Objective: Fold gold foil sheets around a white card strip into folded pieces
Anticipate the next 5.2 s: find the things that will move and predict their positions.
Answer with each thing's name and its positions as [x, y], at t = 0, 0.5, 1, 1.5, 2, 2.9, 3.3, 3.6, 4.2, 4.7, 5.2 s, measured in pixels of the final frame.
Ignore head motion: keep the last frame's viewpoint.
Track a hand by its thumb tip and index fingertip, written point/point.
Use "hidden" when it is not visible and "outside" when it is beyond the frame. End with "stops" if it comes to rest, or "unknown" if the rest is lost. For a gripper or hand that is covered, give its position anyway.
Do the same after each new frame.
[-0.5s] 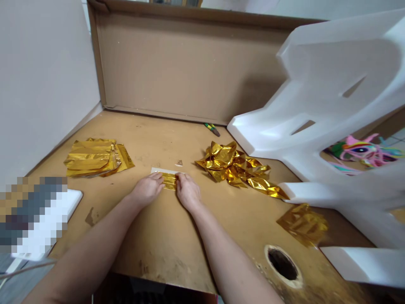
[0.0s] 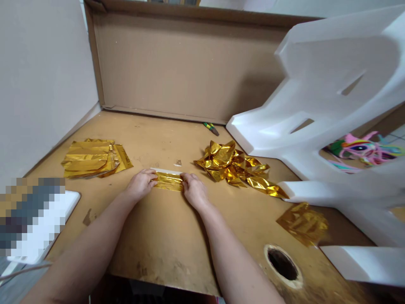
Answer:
left hand: [154, 181]/[159, 180] [153, 180]/[159, 169] [154, 180]/[160, 169] [153, 181]/[159, 169] [153, 182]/[160, 170] [154, 181]/[164, 173] [152, 185]/[159, 188] [151, 189]/[160, 190] [167, 195]/[173, 195] [162, 194]/[158, 195] [157, 188]/[151, 193]
right hand: [185, 182]/[178, 176] [181, 185]/[178, 173] [182, 183]/[179, 170] [182, 185]/[178, 171] [183, 186]/[176, 174] [183, 187]/[174, 177] [181, 192]/[172, 190] [178, 195]/[172, 191] [174, 198]/[171, 194] [185, 198]/[182, 198] [191, 199]/[187, 202]

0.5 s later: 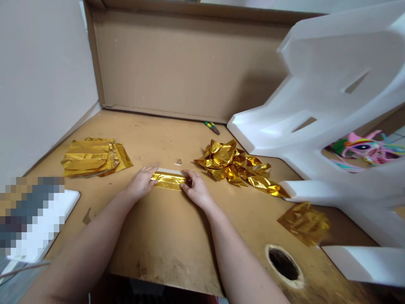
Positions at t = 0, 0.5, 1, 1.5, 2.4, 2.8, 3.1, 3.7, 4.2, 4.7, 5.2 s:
left hand: [153, 179]/[159, 168] [154, 180]/[161, 169] [154, 180]/[159, 168] [154, 181]/[160, 169] [154, 181]/[164, 173] [152, 184]/[159, 188] [151, 188]/[160, 189] [167, 195]/[173, 194] [162, 194]/[158, 195] [157, 187]/[151, 192] [172, 201]/[175, 196]
right hand: [181, 184]/[178, 172] [182, 182]/[180, 169] [182, 184]/[178, 171] [183, 185]/[176, 174] [183, 186]/[174, 176] [181, 192]/[172, 189] [179, 194]/[173, 190] [175, 197]/[171, 194] [185, 197]/[182, 197] [192, 198]/[187, 201] [186, 198]/[182, 197]

